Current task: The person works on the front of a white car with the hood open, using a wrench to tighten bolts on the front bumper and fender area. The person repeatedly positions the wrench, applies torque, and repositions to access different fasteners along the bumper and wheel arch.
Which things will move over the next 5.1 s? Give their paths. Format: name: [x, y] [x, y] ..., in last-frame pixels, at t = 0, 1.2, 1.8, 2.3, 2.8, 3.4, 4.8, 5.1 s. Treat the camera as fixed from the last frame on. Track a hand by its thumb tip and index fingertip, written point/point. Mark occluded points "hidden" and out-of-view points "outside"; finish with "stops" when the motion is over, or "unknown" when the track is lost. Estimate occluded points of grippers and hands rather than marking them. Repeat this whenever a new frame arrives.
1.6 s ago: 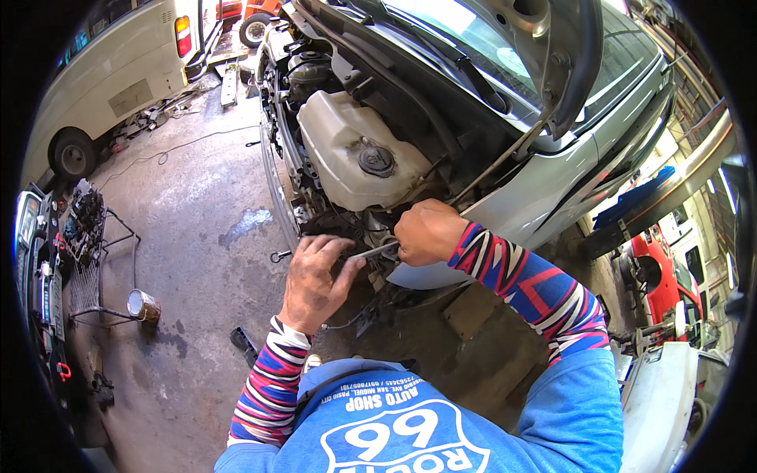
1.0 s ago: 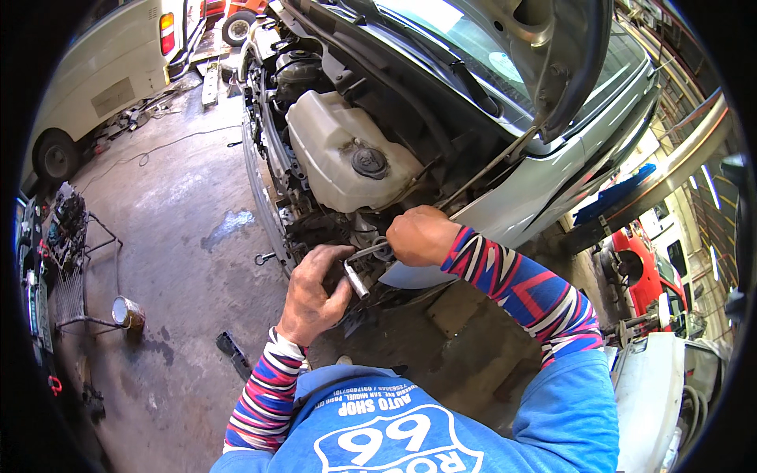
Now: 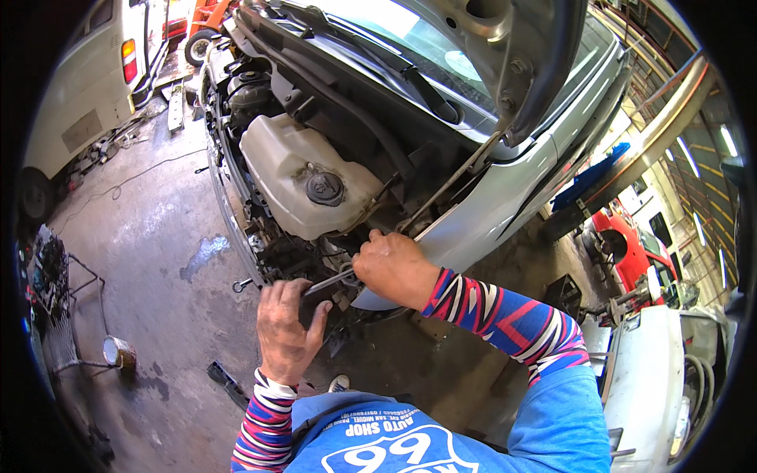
left hand: [313, 304]/[303, 287] [309, 280]/[324, 289] [310, 294]/[304, 277] [311, 273]/[330, 284] [322, 278]/[325, 292] [324, 282]/[317, 276] [375, 245]/[369, 242] [382, 254]/[375, 252]
right hand: [373, 272]/[375, 268] [368, 272]/[375, 263] [371, 259]/[379, 253] [368, 262]/[378, 255] [358, 270]/[364, 266] [355, 277]/[361, 276] [347, 271]/[337, 266] [342, 267]/[337, 259]

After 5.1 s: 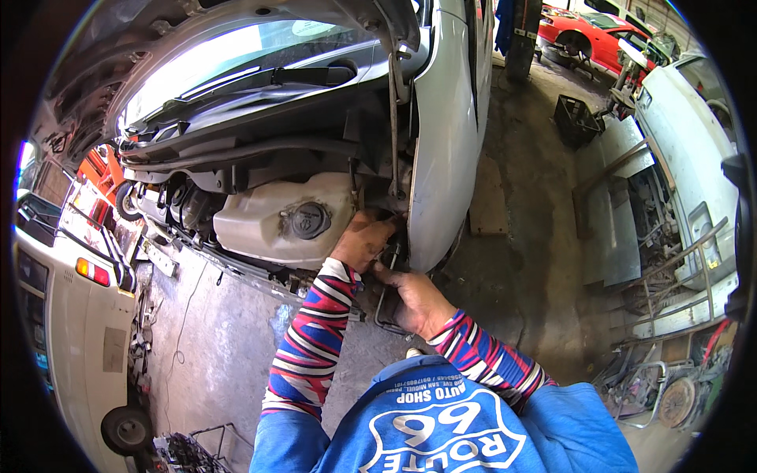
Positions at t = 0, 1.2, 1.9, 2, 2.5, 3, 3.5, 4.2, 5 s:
L-shaped metal socket wrench: [384, 287] [403, 312] [420, 325] [410, 328] [422, 293] [421, 293] [440, 295] [398, 278] [365, 276]
left hand: [399, 223]/[392, 224] [375, 342]/[378, 363] [375, 321]/[386, 313] [381, 308]/[387, 304] [411, 279]/[403, 276] [412, 277]/[405, 277] [403, 272]/[408, 266] [411, 278]/[390, 273] [369, 273]/[357, 275]
right hand: [377, 263]/[369, 260] [394, 319]/[387, 310] [459, 306]/[455, 309] [466, 305]/[462, 310] [452, 270]/[450, 269] [430, 247]/[422, 254] [434, 260]/[427, 269] [402, 278]/[418, 270] [401, 280]/[410, 288]

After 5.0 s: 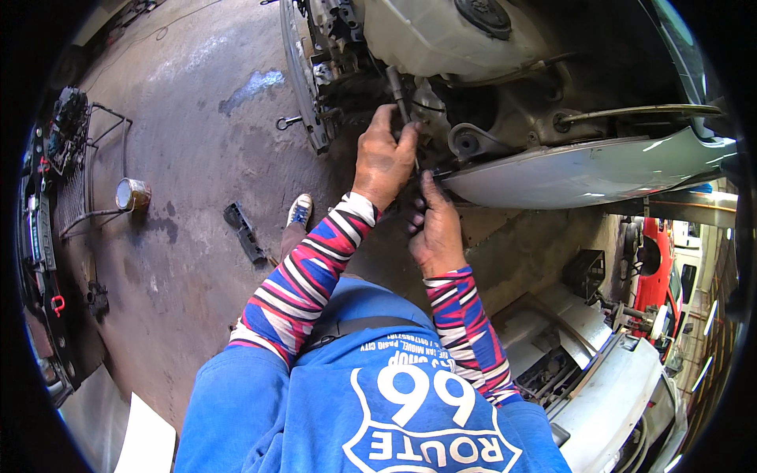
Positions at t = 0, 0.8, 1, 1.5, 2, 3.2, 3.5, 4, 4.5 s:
L-shaped metal socket wrench: [408, 123] [413, 194] [428, 221] [416, 142] [396, 160] [391, 186] [392, 181] [394, 179] [378, 181]
left hand: [416, 126]/[401, 113] [412, 208]/[408, 198] [434, 235]/[431, 239] [420, 141]/[426, 169] [402, 154]/[409, 179] [366, 199]/[361, 195] [365, 194]/[364, 182] [375, 188]/[375, 182] [341, 224]/[355, 179]
right hand: [429, 171]/[422, 185] [425, 177]/[431, 178] [437, 178]/[427, 180] [425, 165]/[420, 171] [427, 165]/[424, 175] [424, 170]/[412, 174] [430, 166]/[414, 168] [432, 163]/[415, 164] [415, 164]/[397, 168]

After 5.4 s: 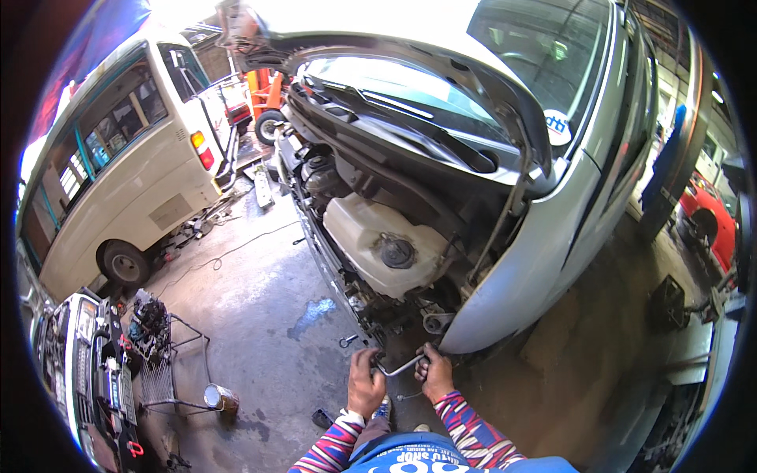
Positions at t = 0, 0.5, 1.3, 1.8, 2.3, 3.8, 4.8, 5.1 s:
left hand: [385, 367]/[376, 350] [386, 369]/[401, 378] [371, 345]/[388, 365] [393, 381]/[388, 361] [381, 375]/[393, 360] [385, 381]/[389, 364] [397, 371]/[403, 372] [394, 368]/[383, 371]
right hand: [426, 344]/[419, 353] [424, 341]/[421, 350] [426, 342]/[422, 352] [430, 341]/[429, 351] [426, 341]/[421, 348] [426, 343]/[426, 352] [436, 348]/[433, 348] [451, 347]/[441, 342]

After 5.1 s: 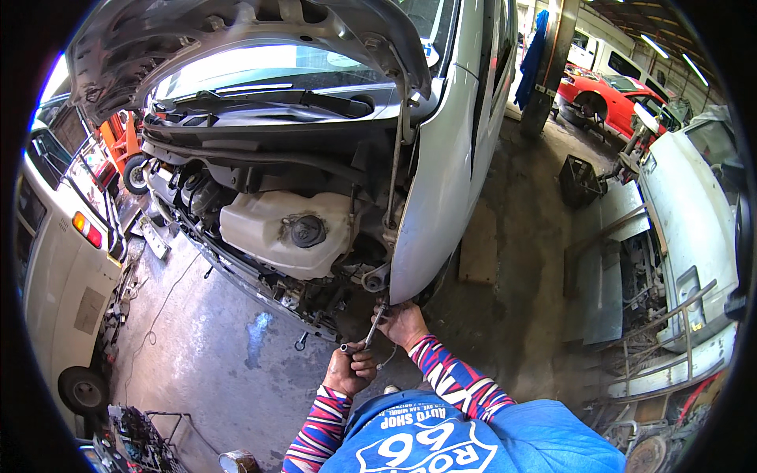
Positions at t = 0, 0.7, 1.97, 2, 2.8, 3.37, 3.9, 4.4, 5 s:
left hand: [360, 343]/[352, 351] [362, 339]/[369, 339] [366, 349]/[361, 340] [368, 351]/[361, 340] [369, 351]/[354, 342] [347, 336]/[367, 338] [351, 346]/[356, 339] [349, 347]/[341, 347] [360, 340]/[369, 345]

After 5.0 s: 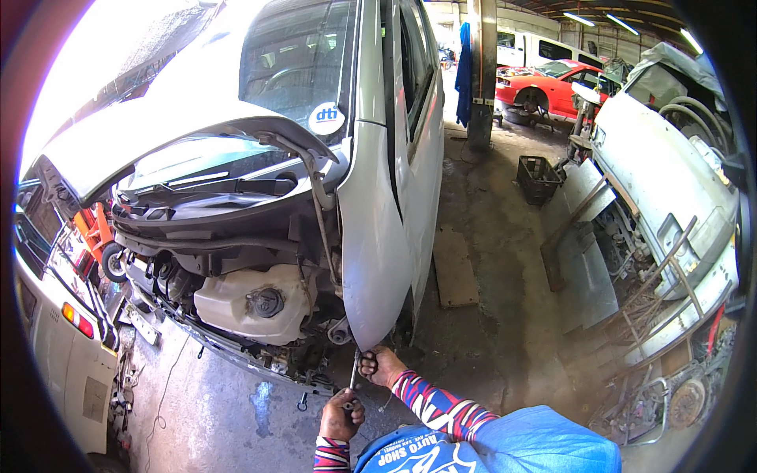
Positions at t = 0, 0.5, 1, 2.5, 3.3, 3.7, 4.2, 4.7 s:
L-shaped metal socket wrench: [354, 376] [357, 389] [362, 415] [425, 350] [398, 341] [397, 336] [402, 339] [410, 334]
left hand: [346, 389]/[356, 391] [356, 402]/[364, 405] [358, 423]/[362, 426] [449, 355]/[424, 348] [393, 346]/[395, 366] [395, 343]/[397, 362] [403, 350]/[401, 359] [415, 339]/[412, 345]
right hand: [365, 345]/[372, 353] [360, 355]/[362, 362] [405, 348]/[400, 349] [411, 328]/[411, 345] [396, 303]/[391, 315] [394, 303]/[387, 310] [395, 307]/[385, 313] [398, 301]/[399, 307]

